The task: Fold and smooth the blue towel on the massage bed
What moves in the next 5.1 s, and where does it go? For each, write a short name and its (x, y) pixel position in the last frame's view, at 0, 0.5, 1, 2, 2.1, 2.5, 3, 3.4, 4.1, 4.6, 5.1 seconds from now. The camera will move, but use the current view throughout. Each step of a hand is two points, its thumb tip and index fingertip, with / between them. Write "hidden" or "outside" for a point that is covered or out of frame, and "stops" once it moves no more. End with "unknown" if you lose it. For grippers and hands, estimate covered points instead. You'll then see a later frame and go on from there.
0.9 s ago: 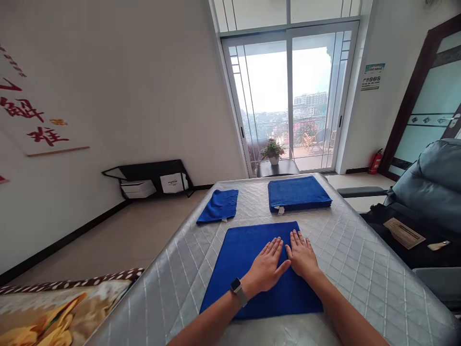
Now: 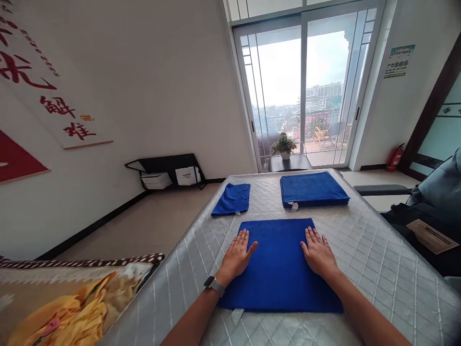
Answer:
left hand: (256, 245)/(250, 232) (254, 245)/(247, 232) (254, 245)/(248, 232) (309, 268)/(306, 246) (320, 264)/(316, 244) (290, 256)/(283, 238) (253, 254)/(246, 238) (253, 253)/(246, 237) (253, 255)/(246, 238) (317, 296)/(312, 262) (270, 285)/(265, 258)
right hand: (303, 244)/(306, 230) (303, 244)/(307, 230) (304, 249)/(307, 234) (306, 262)/(307, 244) (309, 266)/(305, 245) (305, 259)/(307, 243) (304, 258)/(307, 242) (305, 259)/(308, 243) (307, 282)/(312, 260) (311, 287)/(310, 264) (311, 286)/(311, 264)

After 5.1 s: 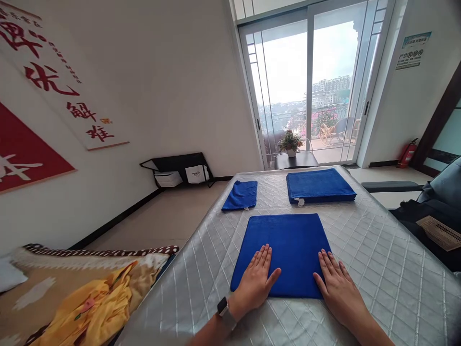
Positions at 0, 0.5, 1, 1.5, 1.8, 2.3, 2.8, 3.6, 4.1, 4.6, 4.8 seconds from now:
left hand: (278, 274)/(273, 250) (258, 276)/(250, 252) (327, 272)/(319, 246) (289, 252)/(282, 235) (257, 242)/(251, 229) (257, 241)/(250, 228) (256, 241)/(249, 229) (317, 236)/(312, 223) (269, 229)/(262, 220) (266, 230)/(257, 220) (266, 230)/(257, 220)
right hand: (317, 276)/(317, 256) (317, 276)/(318, 256) (320, 278)/(316, 258) (316, 276)/(317, 257) (315, 275)/(318, 256) (308, 241)/(311, 227) (308, 231)/(312, 220) (312, 233)/(310, 221) (308, 231)/(311, 220) (308, 231)/(312, 220) (306, 228)/(311, 217)

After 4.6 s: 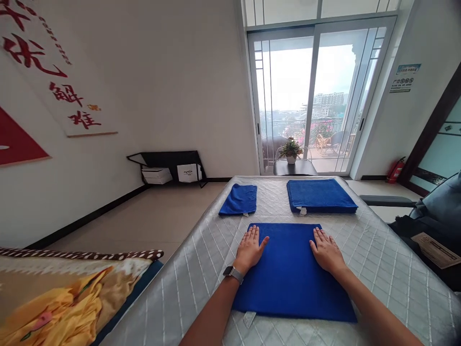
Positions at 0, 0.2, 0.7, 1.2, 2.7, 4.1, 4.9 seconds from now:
left hand: (268, 239)/(258, 228) (268, 239)/(258, 228) (265, 238)/(256, 228) (316, 250)/(310, 235) (265, 233)/(260, 223) (267, 233)/(255, 224) (310, 244)/(303, 232)

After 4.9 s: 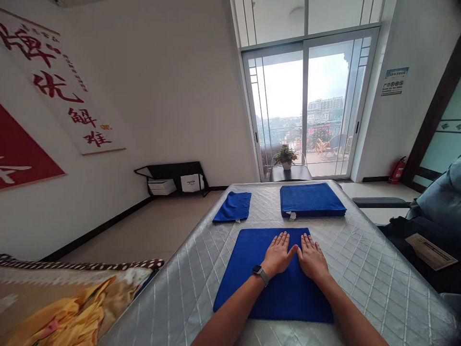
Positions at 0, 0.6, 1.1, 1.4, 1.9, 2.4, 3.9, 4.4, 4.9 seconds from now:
left hand: (295, 248)/(290, 236) (253, 246)/(248, 235) (252, 245)/(246, 235) (252, 246)/(246, 235) (252, 246)/(246, 235) (286, 269)/(283, 249) (252, 263)/(246, 248) (250, 265)/(245, 249) (249, 264)/(242, 248)
right hand: (299, 250)/(302, 237) (298, 249)/(302, 237) (298, 249)/(303, 237) (299, 250)/(303, 238) (297, 262)/(304, 247) (298, 262)/(303, 247) (297, 262)/(304, 247) (299, 278)/(305, 260) (299, 280)/(305, 262)

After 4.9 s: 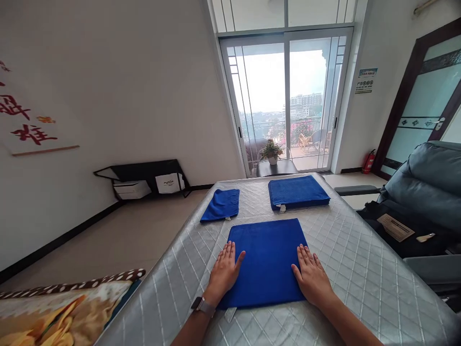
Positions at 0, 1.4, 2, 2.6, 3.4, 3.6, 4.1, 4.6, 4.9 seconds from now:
left hand: (244, 258)/(235, 244) (242, 290)/(232, 266) (243, 293)/(233, 267) (302, 315)/(294, 277) (230, 316)/(226, 290) (226, 315)/(225, 297) (230, 304)/(227, 299) (302, 253)/(298, 235) (280, 249)/(275, 234)
right hand: (293, 265)/(298, 249) (295, 267)/(297, 249) (297, 286)/(302, 265) (301, 292)/(299, 272) (301, 289)/(303, 268) (296, 270)/(296, 253) (291, 245)/(295, 233) (297, 248)/(293, 235) (292, 245)/(294, 232)

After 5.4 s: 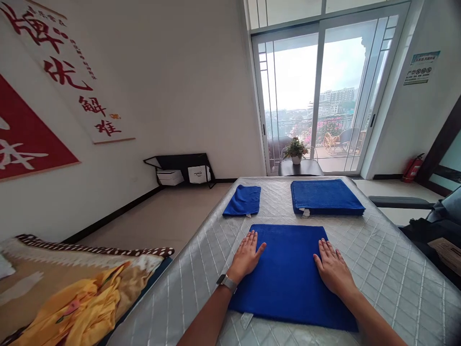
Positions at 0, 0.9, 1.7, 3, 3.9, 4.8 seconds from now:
left hand: (264, 247)/(257, 234) (265, 247)/(257, 234) (265, 247)/(256, 234) (279, 237)/(272, 226) (267, 235)/(260, 224) (267, 234)/(259, 226)
right hand: (316, 258)/(320, 243) (314, 247)/(317, 235) (312, 240)/(315, 228) stops

